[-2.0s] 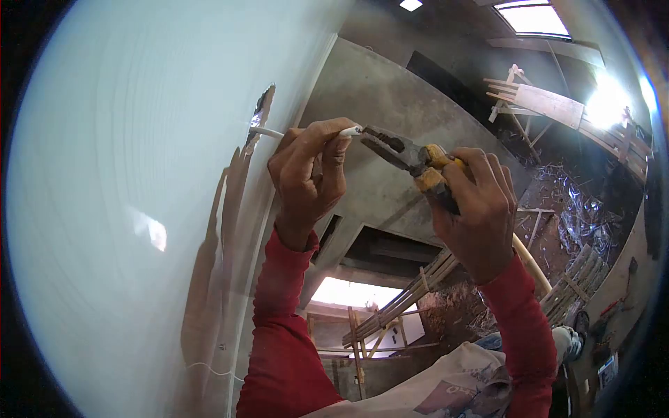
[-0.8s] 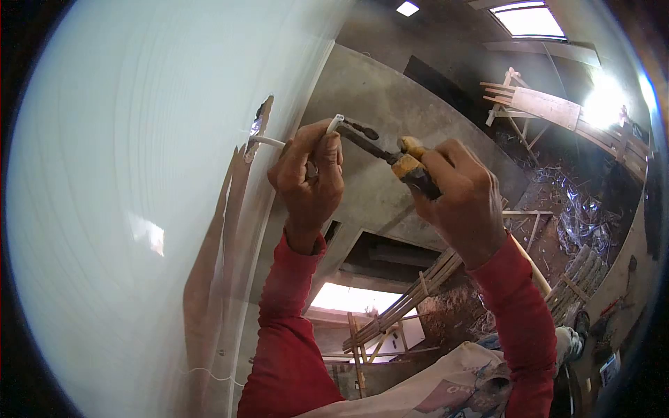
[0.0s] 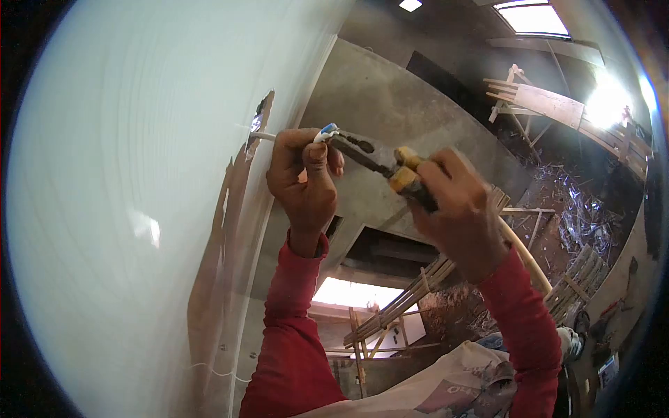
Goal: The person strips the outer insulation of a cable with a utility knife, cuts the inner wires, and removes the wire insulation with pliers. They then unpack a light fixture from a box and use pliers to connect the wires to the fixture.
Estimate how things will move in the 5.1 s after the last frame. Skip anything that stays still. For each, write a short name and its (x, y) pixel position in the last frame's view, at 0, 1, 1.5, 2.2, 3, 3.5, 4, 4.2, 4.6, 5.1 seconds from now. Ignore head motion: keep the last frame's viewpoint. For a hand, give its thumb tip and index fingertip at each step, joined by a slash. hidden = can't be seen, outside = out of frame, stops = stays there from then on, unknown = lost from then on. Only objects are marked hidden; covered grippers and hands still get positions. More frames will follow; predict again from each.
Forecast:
yellow and black pliers: (397, 173) (380, 162) (370, 169) (362, 178) (372, 181) (402, 179) (409, 166) (413, 164) (414, 164) (411, 170)
white two-wire electrical cable: (296, 139) (290, 136) (292, 135) (289, 134) (297, 130) (303, 131) (297, 135) (300, 134) (303, 133) (305, 129)
left hand: (313, 141)/(323, 137) (315, 136)/(321, 135) (317, 134)/(319, 136) (319, 141)/(308, 127) (294, 149)/(294, 143) (303, 164)/(299, 148) (332, 145)/(337, 137) (338, 147)/(340, 144) (342, 154)/(346, 148) (309, 150)/(316, 146)
right hand: (410, 191)/(417, 175) (379, 187)/(383, 171) (362, 188)/(376, 185) (352, 210)/(367, 220) (370, 200)/(377, 198) (394, 194)/(404, 191) (425, 180)/(416, 157) (429, 179)/(419, 153) (434, 179)/(422, 151) (409, 189)/(412, 179)

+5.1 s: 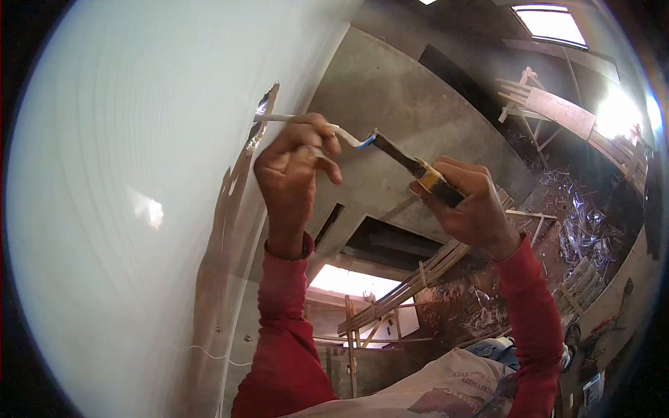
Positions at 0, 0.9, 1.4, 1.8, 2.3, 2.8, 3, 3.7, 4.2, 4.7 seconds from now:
yellow and black pliers: (423, 173) (420, 181) (409, 189) (422, 189) (422, 194) (424, 209) (441, 165) (428, 167) (451, 72) (435, 183)
white two-wire electrical cable: (317, 123) (315, 129) (317, 127) (326, 132) (325, 135) (318, 143) (321, 136) (315, 152) (309, 75) (325, 127)
left hand: (321, 146)/(328, 143) (368, 144)/(357, 131) (315, 136)/(319, 128) (331, 133)/(315, 123) (373, 138)/(376, 130) (338, 139)/(336, 140) (343, 162)/(343, 164) (338, 169)/(349, 161) (361, 204)/(359, 205) (342, 152)/(334, 132)
right hand: (419, 193)/(424, 183) (413, 203)/(424, 209) (399, 210)/(399, 223) (415, 206)/(414, 223) (415, 209)/(421, 234) (426, 219)/(427, 243) (441, 187)/(455, 199) (429, 186)/(445, 197) (442, 126)/(455, 132) (433, 194)/(443, 217)

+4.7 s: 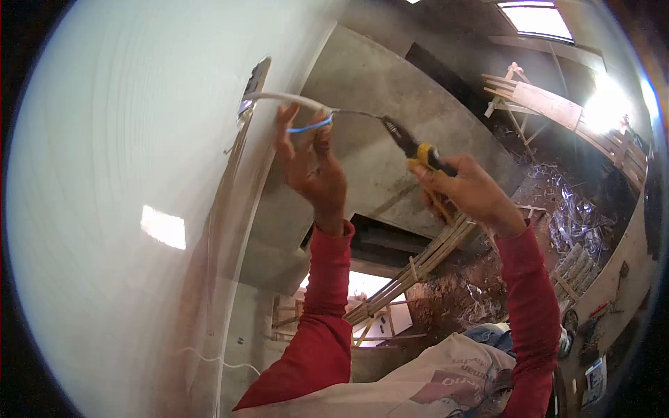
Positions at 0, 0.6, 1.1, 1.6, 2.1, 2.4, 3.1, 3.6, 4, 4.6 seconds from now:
yellow and black pliers: (419, 156) (419, 175) (398, 115) (390, 107) (384, 103) (385, 97) (381, 78) (371, 58) (551, 158) (399, 146)
white two-wire electrical cable: (308, 102) (302, 104) (299, 108) (300, 107) (299, 107) (299, 108) (304, 106) (299, 96) (287, 101) (296, 104)
left hand: (325, 125)/(318, 108) (344, 105)/(350, 111) (346, 111)/(353, 118) (345, 115)/(353, 118) (343, 116)/(352, 117) (347, 111)/(350, 118) (344, 104)/(347, 102) (342, 93)/(342, 96) (340, 71)/(335, 81) (363, 99)/(350, 96)
right hand: (417, 165)/(429, 191) (421, 186)/(414, 206) (403, 130)/(401, 113) (398, 127)/(400, 118) (388, 120)/(399, 119) (392, 111)/(403, 108) (396, 88)/(412, 83) (423, 61)/(421, 57) (544, 155)/(549, 163) (391, 154)/(387, 176)

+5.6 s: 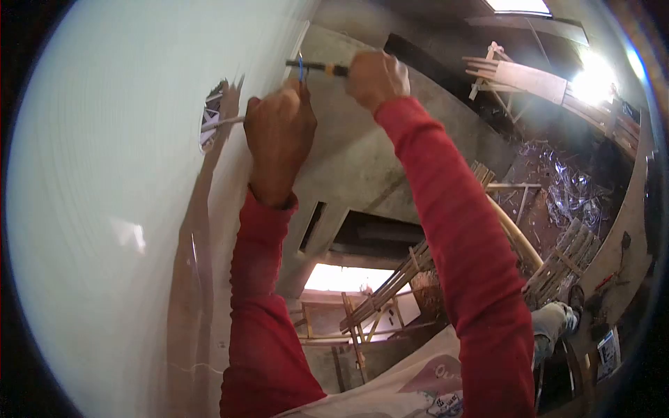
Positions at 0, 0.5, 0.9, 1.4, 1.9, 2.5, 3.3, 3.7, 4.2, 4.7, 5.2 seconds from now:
yellow and black pliers: (329, 69) (511, 150) (407, 108) (350, 99) (342, 94) (339, 94) (371, 69) (389, 132) (347, 118) (345, 117) (541, 182)
white two-wire electrical cable: (260, 114) (242, 133) (263, 134) (259, 138) (259, 138) (258, 140) (257, 134) (255, 132) (253, 136) (251, 137) (254, 143)
left hand: (304, 83)/(297, 98) (285, 93)/(287, 103) (304, 116)/(301, 125) (304, 119)/(300, 130) (306, 121)/(298, 134) (305, 121)/(296, 134) (306, 118)/(298, 130) (300, 114)/(291, 121) (296, 117)/(292, 124) (296, 118)/(289, 125) (286, 131)/(275, 121)
right hand: (356, 70)/(362, 69) (505, 150)/(516, 158) (414, 128)/(418, 122) (360, 118)/(379, 118) (354, 113)/(372, 113) (352, 113)/(368, 109) (379, 85)/(391, 79) (389, 145)/(406, 163) (345, 135)/(365, 152) (343, 133)/(365, 151) (537, 191)/(542, 202)

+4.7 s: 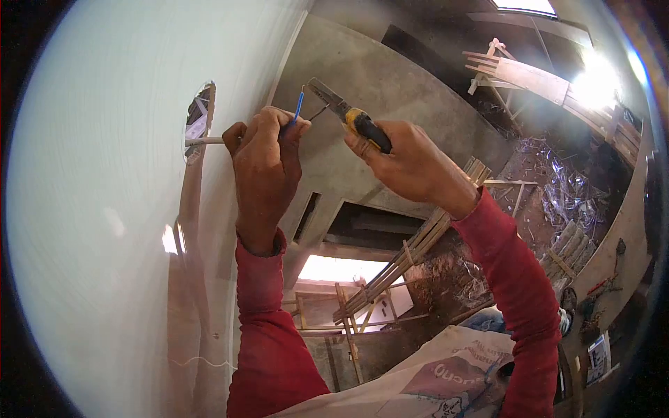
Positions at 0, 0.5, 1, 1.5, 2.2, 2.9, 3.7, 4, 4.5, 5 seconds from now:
yellow and black pliers: (352, 117) (542, 186) (577, 263) (588, 310) (591, 277) stops
left hand: (300, 118)/(292, 125) (288, 131)/(277, 120) (481, 311)/(477, 300) (506, 294)/(504, 294) (512, 318)/(507, 308) (519, 324)/(509, 318) (523, 328)/(513, 324) (520, 332)/(511, 325) (517, 335)/(509, 326) (516, 319)/(511, 312)
right hand: (350, 136)/(372, 154) (538, 195)/(542, 206) (535, 402)/(525, 413) (582, 307)/(581, 315) (572, 298)/(576, 300) (550, 321)/(556, 306) (561, 328)/(574, 308) (553, 331)/(571, 312) (548, 332)/(568, 317) (549, 335)/(567, 323)

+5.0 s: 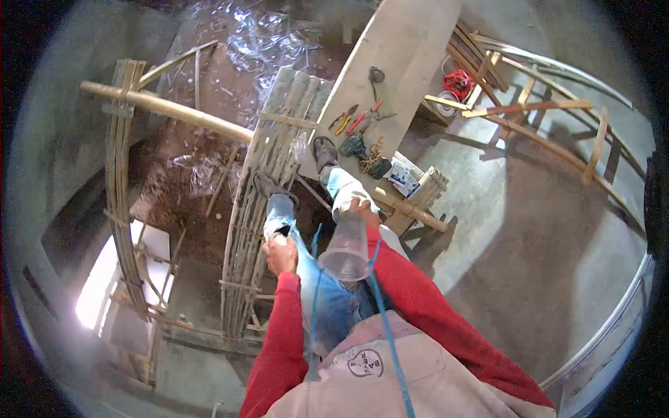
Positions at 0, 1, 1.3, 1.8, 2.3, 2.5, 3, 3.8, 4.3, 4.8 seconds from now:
white and blue cardboard box: (403, 175) (401, 174) (401, 173) (399, 173) (400, 173) (400, 175) (398, 176) (389, 118) (382, 106) (374, 104)
round plastic-wrapped light fixture: hidden hidden hidden hidden hidden hidden (400, 179) (382, 142) (382, 133) (346, 105)
left hand: (288, 237)/(273, 232) (264, 72)/(262, 72) (264, 84)/(260, 83) (259, 96)/(254, 95) (260, 99)/(257, 98) (261, 100)/(259, 100) (261, 100)/(260, 97) (373, 154)/(387, 121) (363, 116)/(362, 98) (342, 100)/(338, 83)
right hand: (344, 221)/(358, 196) (403, 174)/(397, 179) (415, 179)/(412, 181) (397, 173)/(402, 175) (398, 170)/(401, 170) (391, 170)/(399, 167) (397, 176)/(403, 176) (388, 145)/(394, 142) (387, 139)/(397, 133) (358, 113)/(365, 104)

